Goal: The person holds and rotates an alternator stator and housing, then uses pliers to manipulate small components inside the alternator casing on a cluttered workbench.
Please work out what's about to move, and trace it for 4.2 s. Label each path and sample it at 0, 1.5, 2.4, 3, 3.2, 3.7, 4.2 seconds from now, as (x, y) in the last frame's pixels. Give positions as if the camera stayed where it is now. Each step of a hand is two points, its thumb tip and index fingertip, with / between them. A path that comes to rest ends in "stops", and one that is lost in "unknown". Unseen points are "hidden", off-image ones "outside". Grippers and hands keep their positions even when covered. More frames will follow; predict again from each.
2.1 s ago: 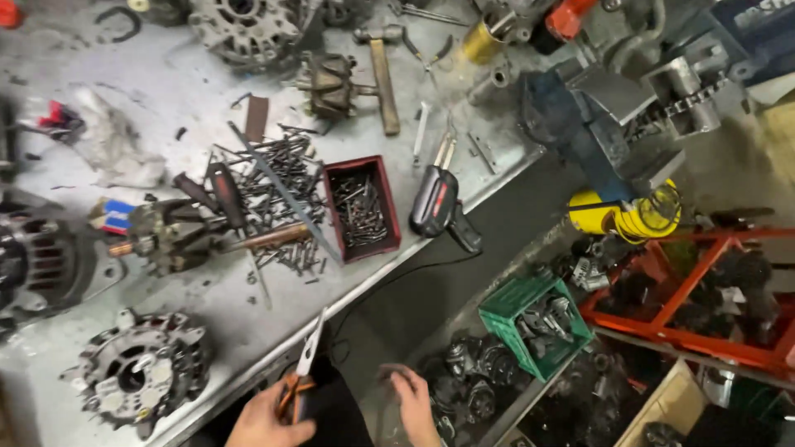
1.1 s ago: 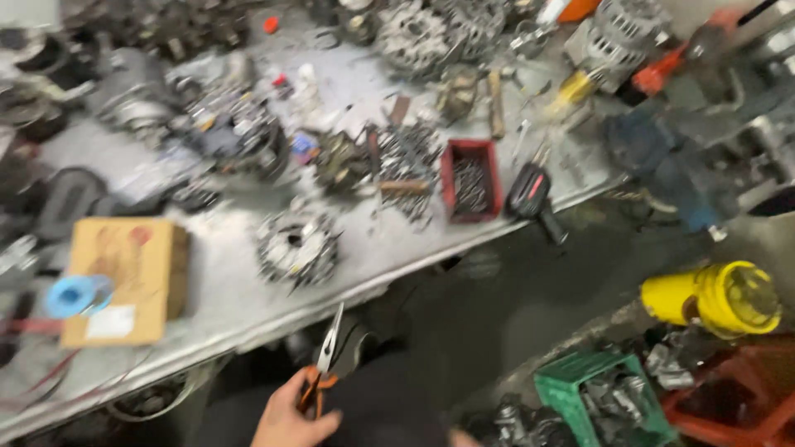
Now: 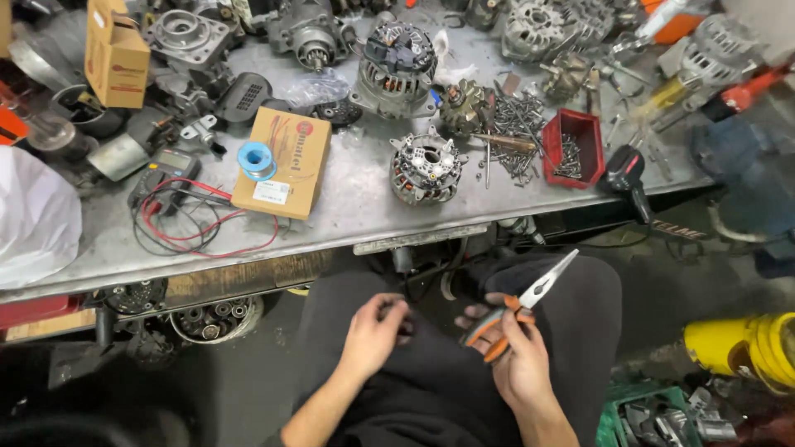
orange-handled needle-nose pliers: (517, 307) (491, 333) (451, 254) (446, 258) (448, 255) (443, 265) (415, 267)
round alternator housing with stator and white rectifier plate: (426, 168) (421, 173) (396, 173) (400, 173) stops
left hand: (408, 305)/(405, 295) (427, 212)/(429, 135) (417, 207)/(381, 152) (415, 186)/(380, 151) (417, 187)/(379, 151) (397, 205)/(385, 169) (401, 200)/(387, 181)
right hand: (501, 312)/(481, 299) (475, 349)/(465, 312) (458, 280)/(436, 260) (453, 286)/(432, 267) (454, 281)/(432, 264) (452, 291)/(426, 274) (418, 294)/(397, 278)

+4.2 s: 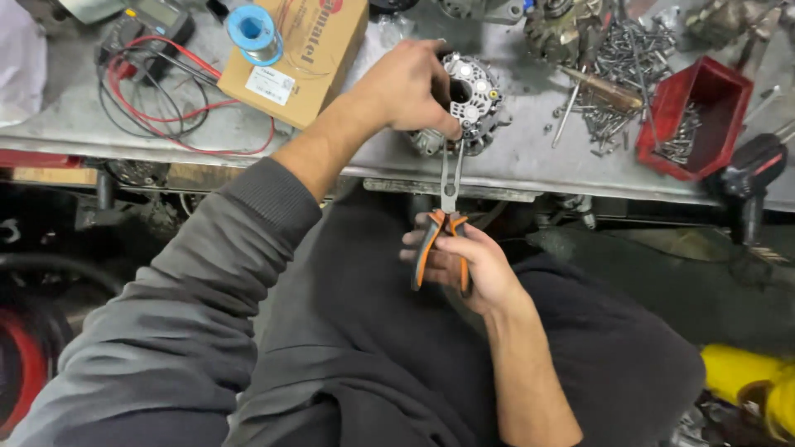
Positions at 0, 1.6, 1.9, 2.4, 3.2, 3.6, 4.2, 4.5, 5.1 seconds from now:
orange-handled needle-nose pliers: (447, 215) (449, 209) (448, 207) (449, 205) (441, 203) (478, 209) (427, 197) (430, 213) (437, 200)
left hand: (452, 131)/(441, 103) (469, 120)/(443, 99) (469, 122)/(447, 96) (467, 121)/(445, 94) (467, 124)/(446, 94) (467, 132)/(448, 102) (458, 126)/(439, 95) (463, 125)/(438, 94) (456, 128)/(436, 93)
right hand: (443, 245)/(423, 221) (443, 222)/(425, 206) (437, 233)/(423, 203) (437, 228)/(423, 204) (432, 204)/(420, 210) (478, 208)/(468, 218) (424, 202)/(409, 212) (429, 219)/(407, 218) (430, 206)/(412, 208)

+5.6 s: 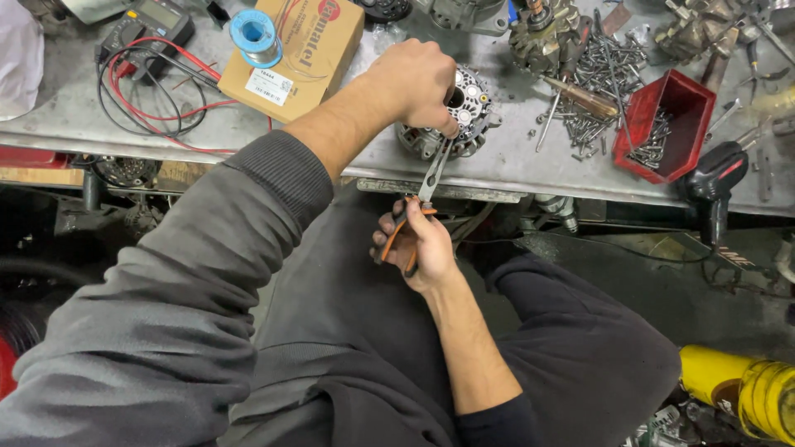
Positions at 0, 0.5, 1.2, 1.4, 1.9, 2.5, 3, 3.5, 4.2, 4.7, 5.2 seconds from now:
orange-handled needle-nose pliers: (421, 205) (402, 191) (479, 234) (456, 245) (438, 243) (424, 237) (433, 234) (481, 231) (426, 236) (416, 239) (442, 259)
round alternator housing with stator and white rectifier plate: (450, 112) (449, 111) (446, 118) (447, 135) stops
left hand: (449, 134)/(430, 104) (450, 134)/(436, 99) (428, 168)/(447, 107) (413, 175)/(443, 125) (444, 166)/(442, 136) (446, 164)/(443, 133) (447, 163)/(444, 133) (447, 164)/(442, 133) (449, 164)/(440, 134) (443, 152)/(440, 127) (406, 178)/(438, 125)
right hand: (413, 201)/(398, 212) (400, 180)/(378, 193) (472, 239)/(450, 233) (452, 250)/(433, 246) (433, 249)/(412, 248) (421, 240)/(394, 240) (428, 234)/(411, 247) (479, 231)/(474, 250) (422, 228)/(404, 250) (410, 237)/(388, 244) (440, 260)/(413, 260)

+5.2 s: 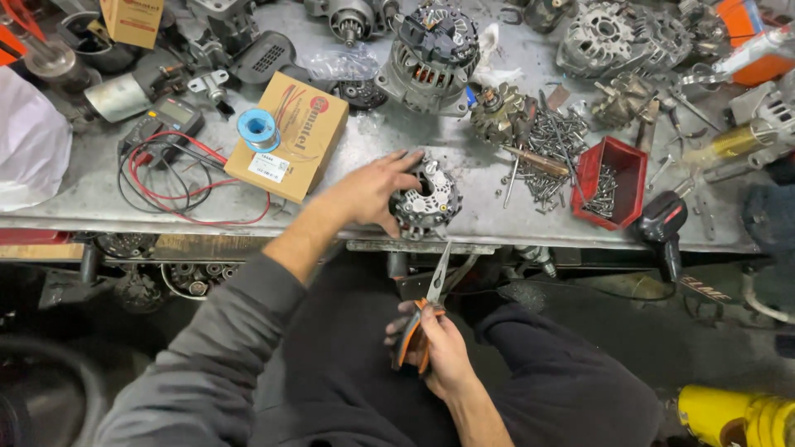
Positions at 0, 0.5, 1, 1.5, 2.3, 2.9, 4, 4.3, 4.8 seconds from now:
orange-handled needle-nose pliers: (430, 305) (425, 286) (437, 281) (465, 278) (486, 257) (442, 286) (434, 299) (423, 287) (421, 288)
left hand: (393, 233)/(418, 186) (399, 237)/(419, 195) (396, 237)/(418, 196) (397, 238)/(419, 196) (396, 236)/(417, 195) (397, 240)/(417, 197) (374, 221)/(415, 191) (403, 213)/(415, 193) (417, 218)/(409, 194)
right hand: (428, 306)/(404, 308) (419, 293)/(400, 291) (436, 283)/(424, 295) (465, 278)/(456, 296) (486, 266)/(493, 282) (432, 287)/(431, 298) (431, 307)/(414, 311) (420, 296)/(404, 298) (416, 297)/(400, 300)

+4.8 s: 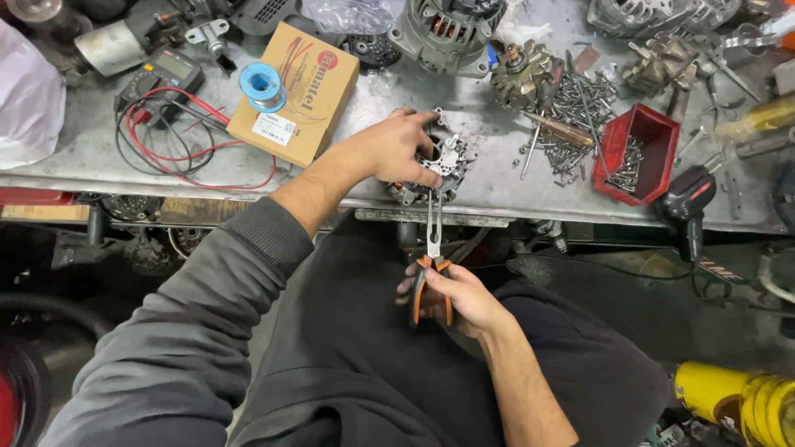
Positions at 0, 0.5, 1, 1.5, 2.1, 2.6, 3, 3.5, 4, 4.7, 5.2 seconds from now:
orange-handled needle-nose pliers: (434, 261) (432, 255) (434, 257) (435, 257) (436, 258) (436, 256) (428, 255) (465, 254) (487, 263) (480, 268) (479, 264)
left hand: (433, 187)/(425, 161) (434, 186)/(427, 161) (435, 186)/(426, 161) (435, 188)/(427, 161) (435, 187)/(428, 160) (434, 186)/(428, 161) (436, 187)/(430, 160) (441, 167)/(434, 159) (426, 208)/(435, 157) (433, 203)/(437, 182) (430, 199)/(440, 155)
right hand: (428, 269)/(412, 272) (428, 262)/(413, 265) (430, 266)/(414, 269) (432, 265)/(415, 269) (433, 267)/(416, 269) (433, 264)/(418, 269) (422, 251)/(411, 270) (450, 268)/(457, 271) (478, 281)/(474, 281) (473, 280)/(464, 281) (472, 278)/(460, 267)

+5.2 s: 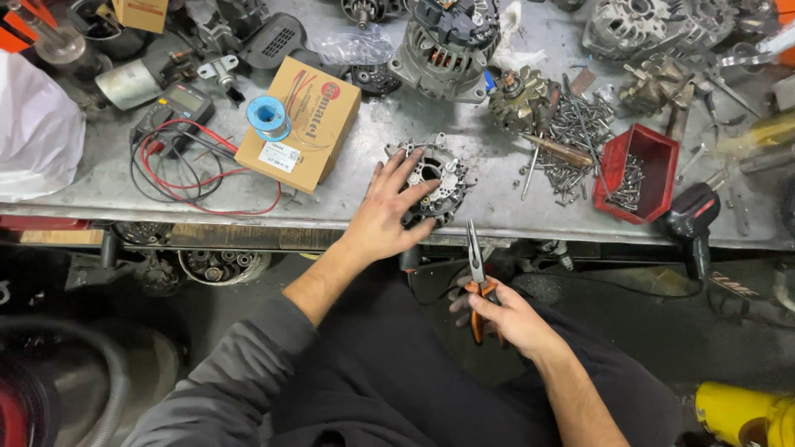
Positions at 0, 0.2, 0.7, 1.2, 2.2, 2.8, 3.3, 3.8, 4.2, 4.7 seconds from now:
orange-handled needle-nose pliers: (479, 284) (477, 285) (469, 290) (449, 276) (435, 263) (423, 264) (436, 269) (433, 268) (429, 268) (458, 260)
left hand: (428, 223)/(435, 181) (427, 218)/(436, 185) (405, 222)/(425, 178) (431, 200)/(426, 178) (432, 201)/(427, 180) (428, 202)/(424, 182) stops
right hand: (472, 297)/(461, 287) (470, 298)/(458, 289) (468, 301)/(447, 290) (447, 284)/(428, 280) (434, 269)/(413, 270) (420, 266)/(405, 270) (441, 269)/(414, 280) (435, 271)/(410, 277) (428, 271)/(409, 276) (460, 266)/(450, 273)

